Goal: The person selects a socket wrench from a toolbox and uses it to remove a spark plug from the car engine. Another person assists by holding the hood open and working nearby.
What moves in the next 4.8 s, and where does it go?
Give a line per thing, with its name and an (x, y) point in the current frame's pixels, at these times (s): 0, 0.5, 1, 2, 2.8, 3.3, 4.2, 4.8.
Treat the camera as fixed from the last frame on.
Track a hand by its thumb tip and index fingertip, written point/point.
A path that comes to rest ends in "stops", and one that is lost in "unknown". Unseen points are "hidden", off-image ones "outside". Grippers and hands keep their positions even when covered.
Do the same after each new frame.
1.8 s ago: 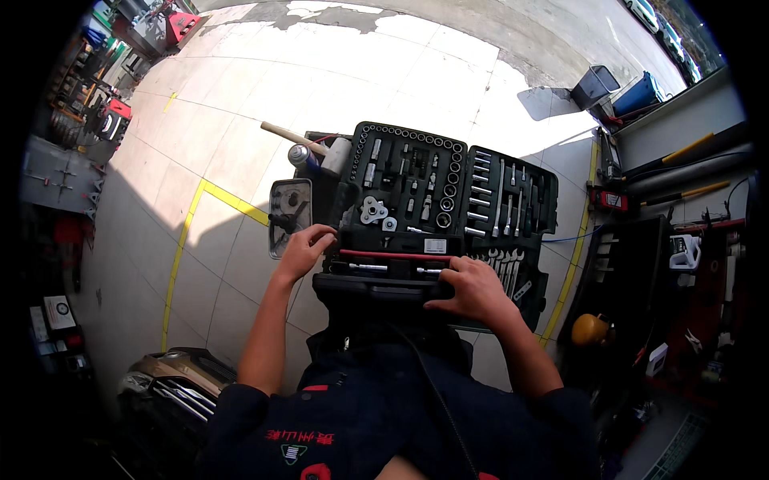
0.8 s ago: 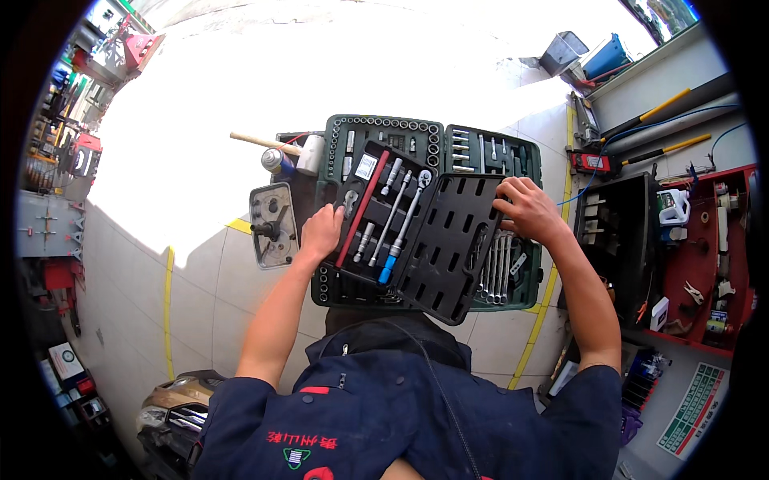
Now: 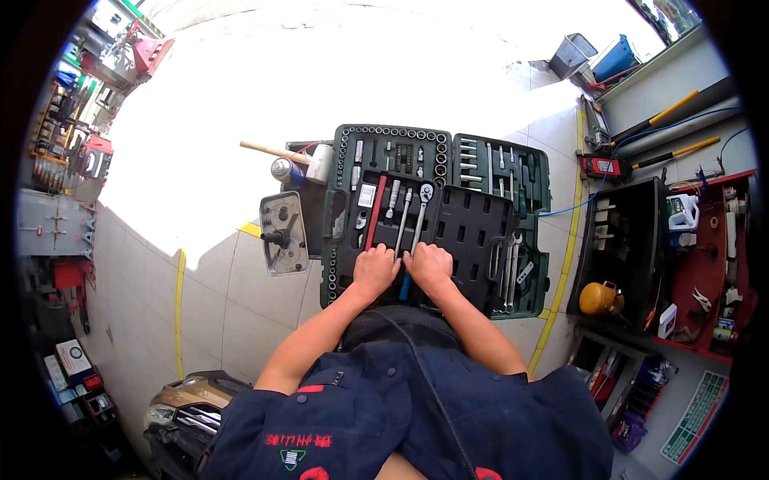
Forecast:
blue-handled ratchet torque wrench: (417, 236) (417, 238) (418, 237) (418, 243) (419, 246) (420, 247) (424, 292) (419, 282)
long chrome extension bar: (401, 228) (401, 230) (402, 229) (403, 228) (400, 230) (381, 224) (369, 213) (360, 228)
left hand: (398, 259)/(388, 257) (402, 257)/(389, 259) (401, 258)/(389, 257) (399, 254)/(395, 257) (399, 255)/(392, 257) (390, 249)/(382, 253) (375, 194)/(383, 218) (361, 202)/(376, 222)
right hand: (405, 256)/(420, 260) (408, 258)/(420, 252) (410, 257)/(423, 255) (417, 224)/(432, 215) (421, 224)/(434, 222) (420, 224)/(435, 223) (417, 286)/(417, 274) (407, 278)/(414, 270)

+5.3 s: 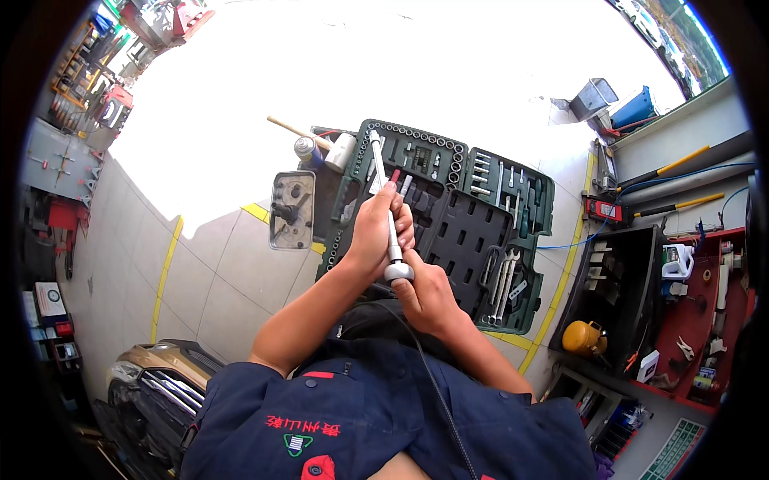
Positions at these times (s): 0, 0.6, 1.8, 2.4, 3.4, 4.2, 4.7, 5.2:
blue-handled ratchet torque wrench: (410, 278) (387, 290) (467, 270) (510, 275) (495, 302) (490, 290) (498, 285) (380, 313)
long chrome extension bar: (386, 199) (344, 213) (410, 200) (467, 213) (466, 243) (451, 236) (443, 237) (306, 291)
chrome swivel spark plug socket: hidden (382, 251) (382, 251) (382, 251) (382, 251) (370, 247) (362, 244) (193, 291)
left hand: (386, 184)/(391, 208) (342, 199)/(349, 226) (399, 156)/(393, 197) (380, 252)/(380, 238) (384, 238)/(378, 228) (383, 245)/(383, 234) (368, 247)/(365, 238) (215, 264)/(219, 263)
right hand: (383, 286)/(398, 272) (360, 305)/(365, 290) (429, 285)/(449, 275) (501, 265)/(497, 278) (488, 281)/(485, 297) (483, 261)/(481, 280) (496, 272)/(493, 286) (379, 327)/(398, 316)

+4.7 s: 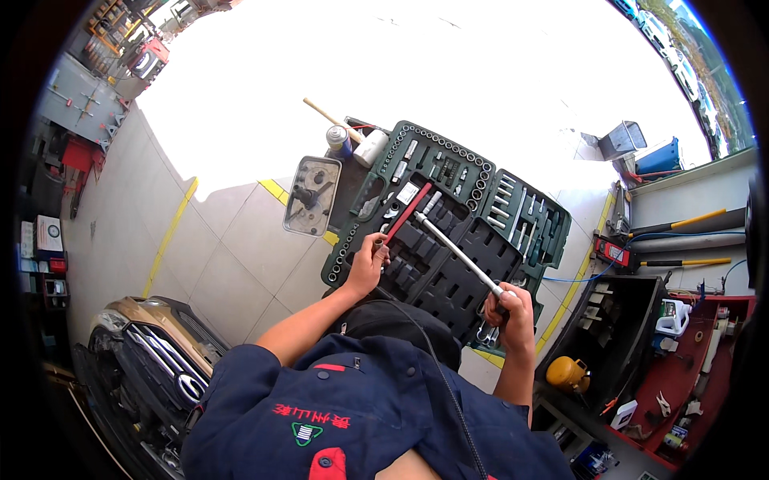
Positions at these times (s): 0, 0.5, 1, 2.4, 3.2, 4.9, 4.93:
blue-handled ratchet torque wrench: (502, 310) (387, 316) (214, 323) (144, 406) (189, 455) (158, 446) (155, 445)
long chrome extension bar: (459, 253) (316, 280) (186, 323) (152, 432) (201, 476) (203, 461) (200, 460)
chrome swivel spark plug socket: (380, 245) (247, 242) (148, 322) (151, 456) outside (248, 471) (245, 470)
left hand: (382, 247)/(381, 238) (227, 234)/(232, 234) (134, 323)/(135, 322) (137, 463)/(141, 462) outside outside/(249, 477) (243, 475)/(245, 471)
right hand: (503, 297)/(497, 310) (385, 330)/(403, 322) (212, 347)/(227, 326) (149, 435)/(160, 439) (196, 479)/(204, 473) (171, 460)/(174, 455) (167, 459)/(172, 453)

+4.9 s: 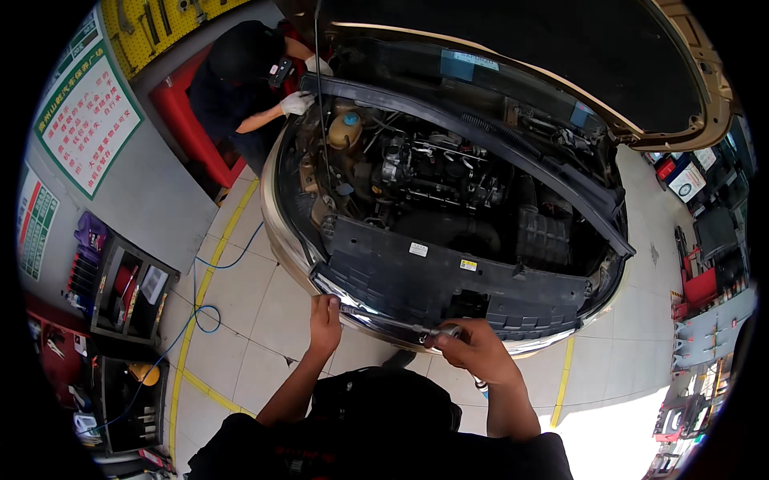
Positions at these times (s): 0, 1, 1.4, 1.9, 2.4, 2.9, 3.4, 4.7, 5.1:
blue-handled ratchet torque wrench: (464, 352) (451, 252) (378, 198) (379, 244) (302, 233) (270, 207) (281, 219) (287, 209) (288, 211)
long chrome extension bar: (387, 322) (397, 298) (407, 309) (406, 240) (429, 236) (420, 246) (423, 249) (434, 239) (438, 250)
chrome swivel spark plug socket: (328, 306) hidden hidden (319, 233) (347, 246) (344, 252) (352, 255) (385, 210) (389, 217)
left hand: (327, 300)/(330, 301) (376, 269)/(392, 260) (390, 267)/(399, 263) (366, 239)/(368, 233) (316, 223)/(313, 213) (279, 203)/(272, 216) (287, 211)/(284, 230) stops
right hand: (432, 340)/(426, 347) (504, 211)/(464, 224) (396, 189)/(380, 195) (390, 245)/(383, 239) (438, 224)/(424, 240) (425, 237)/(414, 250) (431, 239)/(420, 251) (448, 239)/(436, 243) (448, 250)/(437, 254)

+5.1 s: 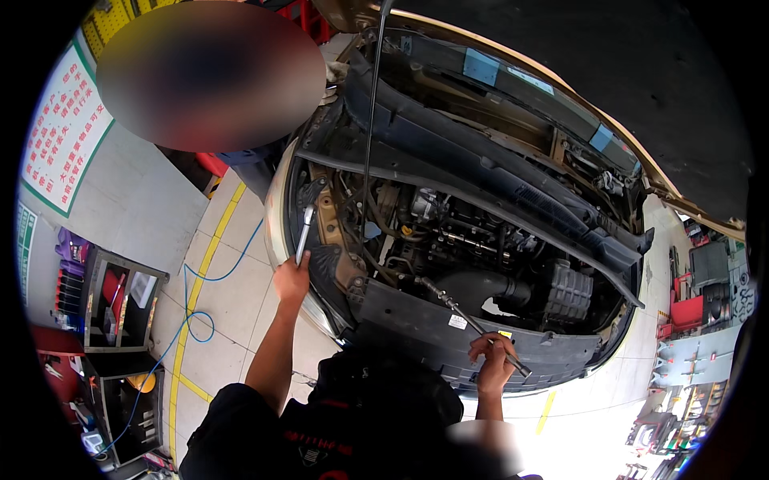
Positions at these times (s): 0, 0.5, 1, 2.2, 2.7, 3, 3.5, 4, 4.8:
blue-handled ratchet torque wrench: (300, 251) (300, 250) (299, 251) (293, 249) (292, 248) (292, 248) (277, 266) (310, 295) (319, 308)
long chrome extension bar: (487, 337) (478, 336) (477, 335) (503, 342) (501, 343) (499, 352) (510, 352) (544, 270) (491, 159)
chrome swivel spark plug socket: (434, 289) (430, 294) (429, 289) (467, 308) (469, 312) (470, 319) (480, 314) (494, 242) hidden
left hand: (306, 252)/(297, 265) (305, 252)/(297, 262) (304, 252)/(296, 265) (299, 247)/(289, 258) (299, 247)/(288, 256) (300, 249)/(290, 256) (288, 261)/(285, 267) (315, 286)/(306, 297) (316, 294)/(312, 308)
right hand: (499, 341)/(484, 338) (491, 340)/(477, 340) (489, 337)/(474, 343) (510, 331)/(490, 334) (508, 335)/(489, 336) (506, 342)/(487, 342) (521, 346)/(503, 345) (565, 266)/(546, 270) (484, 149)/(481, 161)

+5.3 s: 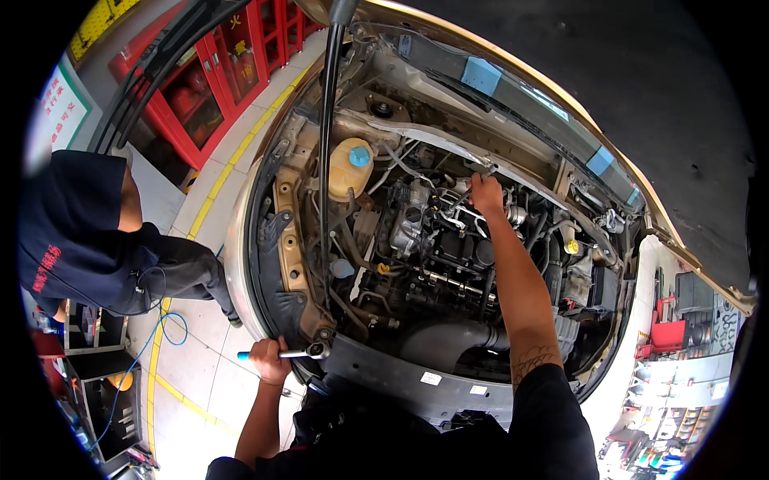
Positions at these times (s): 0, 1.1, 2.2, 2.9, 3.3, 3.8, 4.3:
long chrome extension bar: (483, 182) (477, 199) (467, 200) hidden hidden hidden hidden
right hand: (473, 176)/(470, 188) (463, 180)/(470, 189) (457, 201)/(463, 206) (460, 213)/(458, 214) (458, 210)/(456, 208) (461, 212)/(461, 213) (456, 216)/(457, 215)

